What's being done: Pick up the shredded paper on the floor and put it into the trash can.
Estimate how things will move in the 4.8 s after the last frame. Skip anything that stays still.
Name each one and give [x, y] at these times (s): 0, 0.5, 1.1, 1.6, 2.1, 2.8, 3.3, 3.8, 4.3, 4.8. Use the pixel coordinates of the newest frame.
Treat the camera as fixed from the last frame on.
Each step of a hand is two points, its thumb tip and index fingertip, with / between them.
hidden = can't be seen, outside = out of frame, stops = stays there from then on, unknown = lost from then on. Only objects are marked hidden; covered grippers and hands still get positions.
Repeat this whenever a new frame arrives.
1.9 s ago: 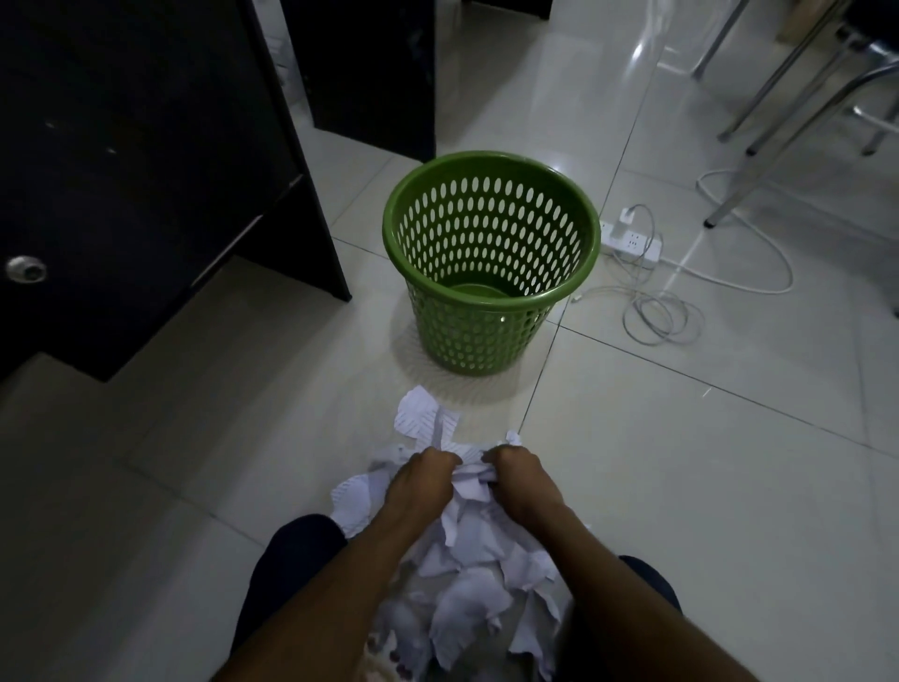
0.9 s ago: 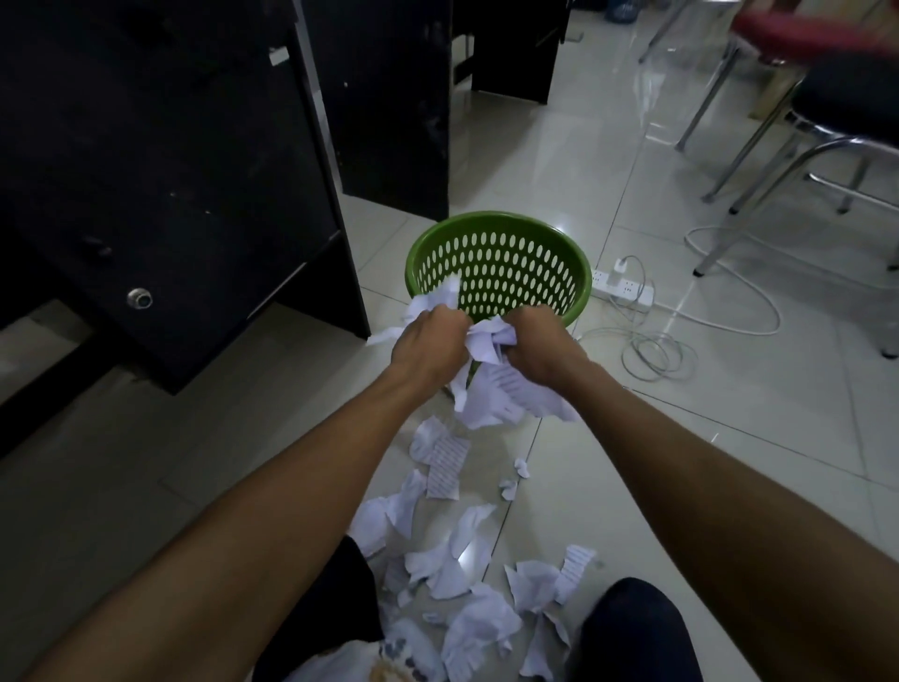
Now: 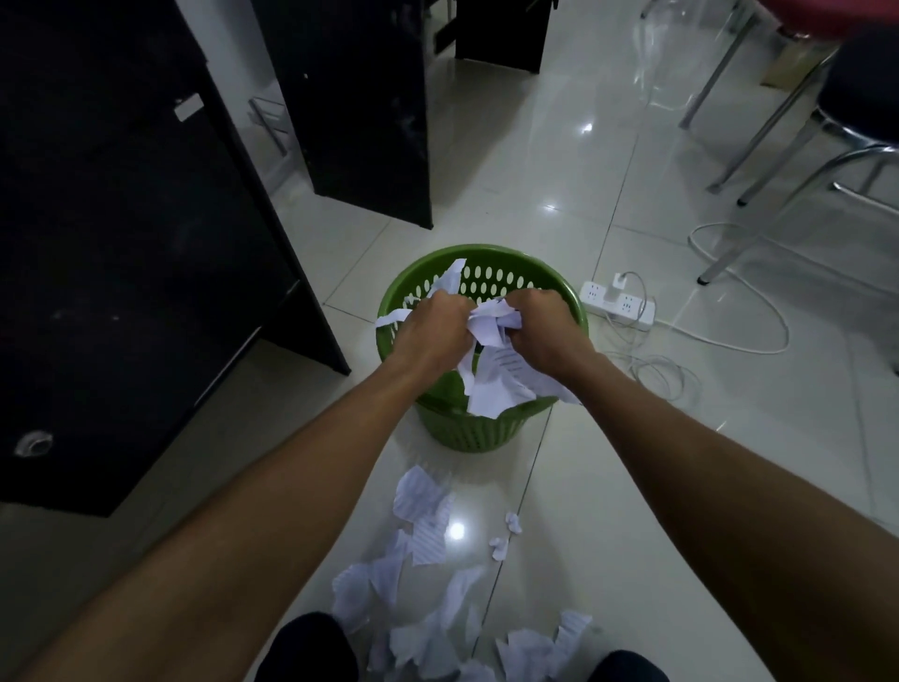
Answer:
bunch of torn white paper: [493, 345] [482, 349] [485, 374] [467, 376] stops
bunch of torn white paper: [457, 650] [457, 650] [457, 650] [457, 650] [457, 650] [457, 650] [457, 650] [457, 650] [462, 661] [462, 625]
left hand: [459, 321]/[463, 323] [451, 329]/[459, 327] [467, 349]/[473, 350] [461, 365]/[461, 327] [457, 355]/[460, 328] [447, 482]/[462, 440] outside/[418, 607] outside/[419, 674] outside/[422, 653] outside/[437, 623]
right hand: [515, 322]/[509, 328] [491, 328]/[486, 329] [493, 356]/[491, 312] [485, 369]/[488, 304] [482, 369]/[487, 321] [485, 488]/[492, 414] outside/[487, 611] outside/[496, 671] outside/[490, 655] outside/[481, 609]

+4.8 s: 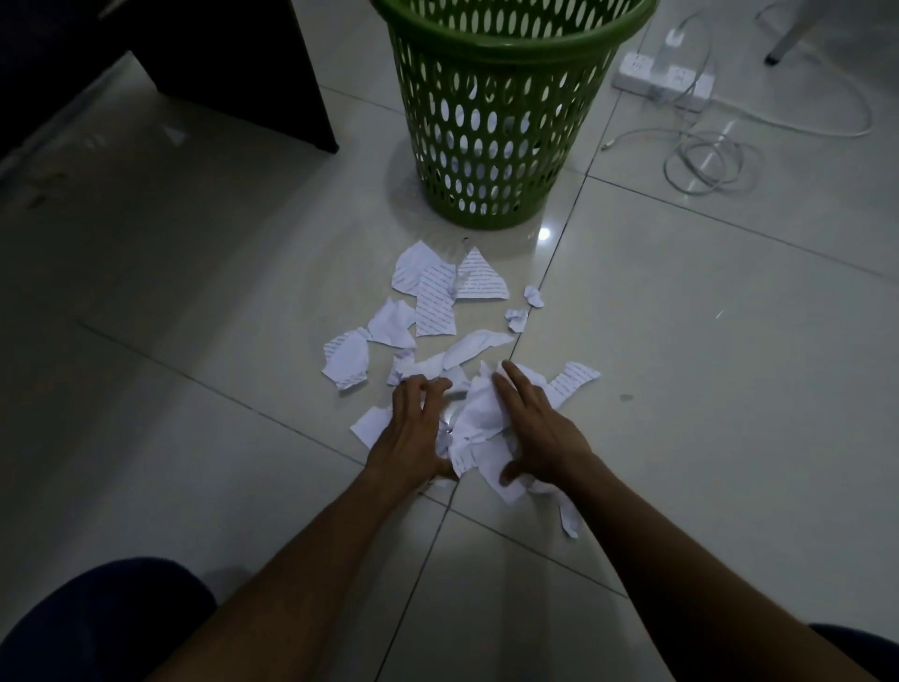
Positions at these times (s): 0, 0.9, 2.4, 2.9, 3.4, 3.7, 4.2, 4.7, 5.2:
bunch of torn white paper: [471, 419] [448, 396] hidden hidden [471, 326] [484, 227] [500, 63] [515, 29] [511, 49]
left hand: [471, 470]/[446, 383] [460, 427]/[426, 350] unknown
right hand: [494, 481]/[497, 370] [468, 443]/[444, 341] unknown

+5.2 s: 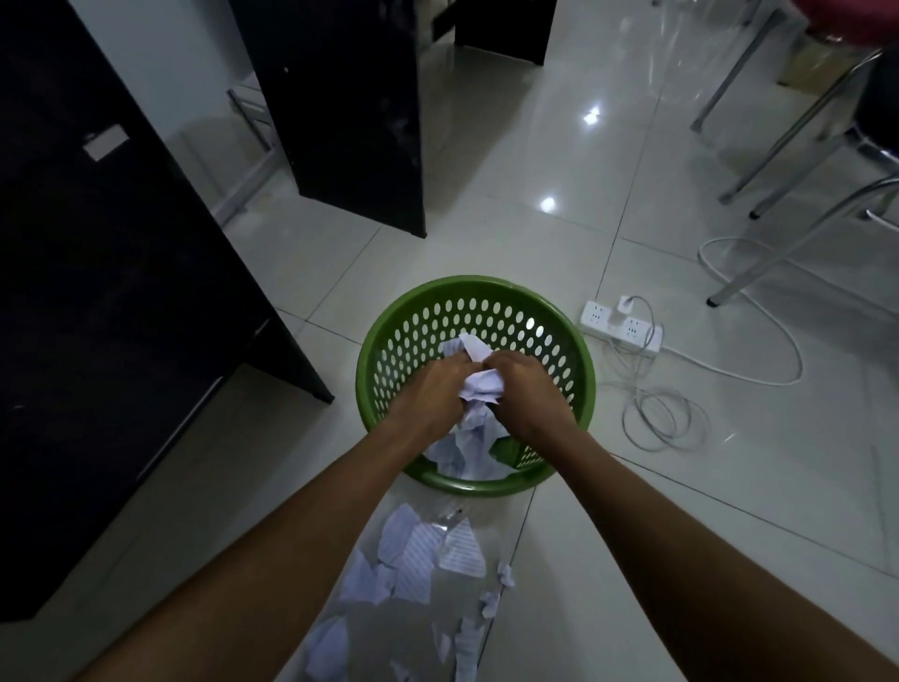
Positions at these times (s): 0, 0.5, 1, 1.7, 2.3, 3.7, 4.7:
bunch of torn white paper: [479, 378] [470, 399] [461, 414] stops
bunch of white paper scraps: [419, 562] [419, 562] [419, 562] [419, 562] [419, 562] [422, 586] [424, 572]
left hand: [474, 394]/[487, 368] [453, 402]/[467, 360] [456, 429]/[452, 358] [449, 449]/[447, 396] [431, 624]/[431, 552] [370, 666]/[341, 620] [403, 658]/[377, 581]
right hand: [489, 389]/[482, 373] [465, 427]/[481, 355] [478, 446]/[484, 353] [475, 453]/[495, 383] [481, 634]/[507, 538] outside [441, 674]/[475, 610]

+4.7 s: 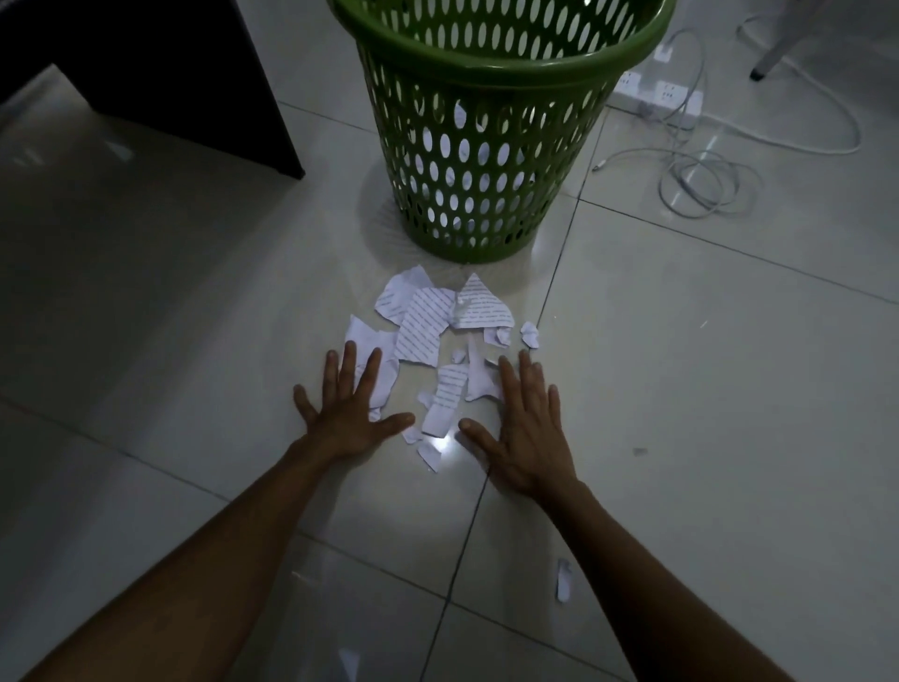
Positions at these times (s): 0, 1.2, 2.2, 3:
left hand: [414, 419]/[376, 348] [417, 421]/[376, 350] [419, 423]/[377, 355] [440, 394]/[409, 293]
right hand: [464, 421]/[501, 357] [540, 388]/[546, 414] [467, 405]/[495, 308] [464, 438]/[465, 312]

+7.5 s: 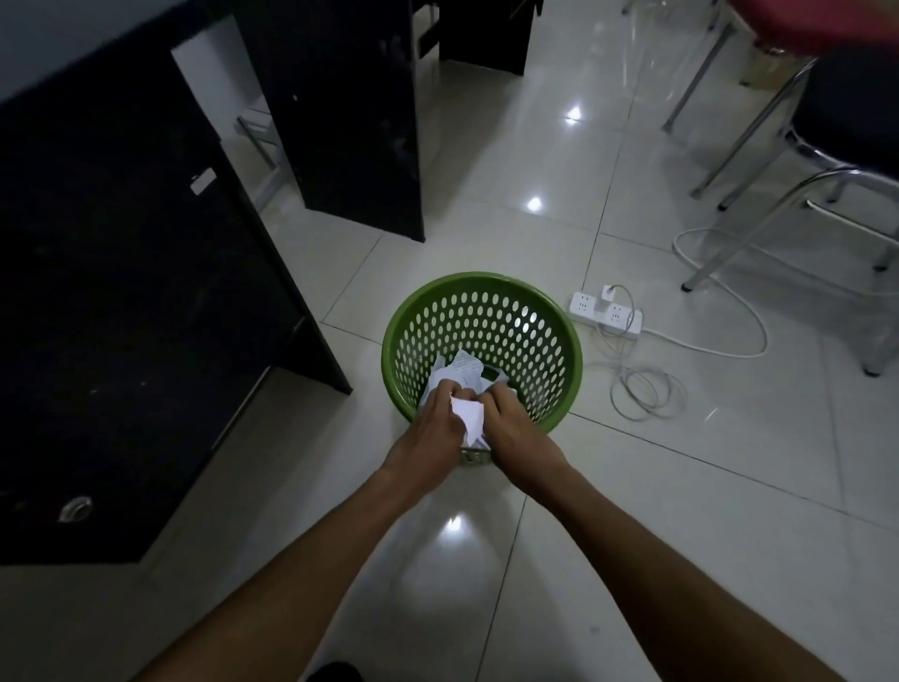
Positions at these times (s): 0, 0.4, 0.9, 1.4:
bunch of white paper scraps: [468, 419] [467, 381] [474, 384] [479, 389]
left hand: [456, 418]/[459, 400] [461, 389]/[480, 373] [465, 387]/[473, 342] [479, 405]/[466, 338]
right hand: [497, 425]/[477, 417] [498, 400]/[481, 372] [489, 405]/[487, 351] [482, 407]/[492, 351]

